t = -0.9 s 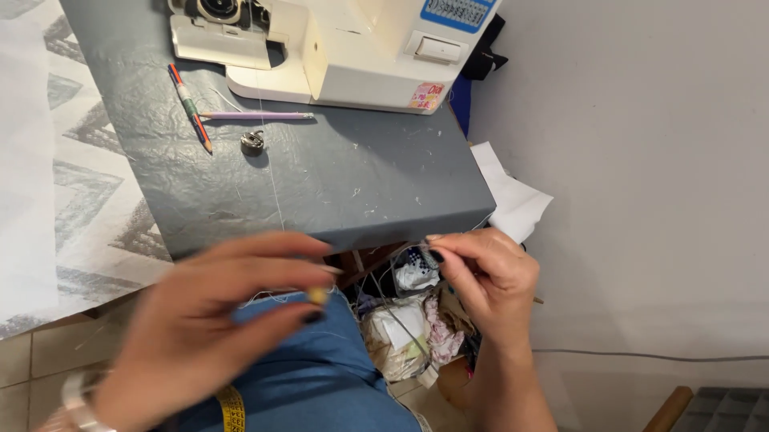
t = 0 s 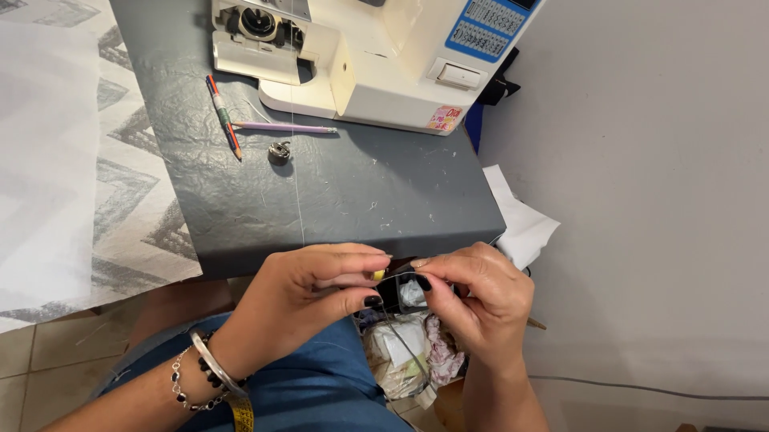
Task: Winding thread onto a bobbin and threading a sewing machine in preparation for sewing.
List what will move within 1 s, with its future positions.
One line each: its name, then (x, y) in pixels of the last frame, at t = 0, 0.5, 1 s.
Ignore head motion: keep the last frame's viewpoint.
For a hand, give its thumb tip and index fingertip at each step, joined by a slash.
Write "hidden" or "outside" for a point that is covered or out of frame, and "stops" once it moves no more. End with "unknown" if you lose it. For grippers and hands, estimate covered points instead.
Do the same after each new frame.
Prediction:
small bobbin with yellow thread: (379, 274) (337, 211) (321, 304)
white thread strand: (405, 263) (446, 269) (365, 329)
left hand: (368, 300)/(385, 266) (326, 231)/(340, 199) (307, 322)/(287, 286)
right hand: (423, 270)/(423, 265) (479, 269)/(476, 258) (404, 323)/(389, 323)

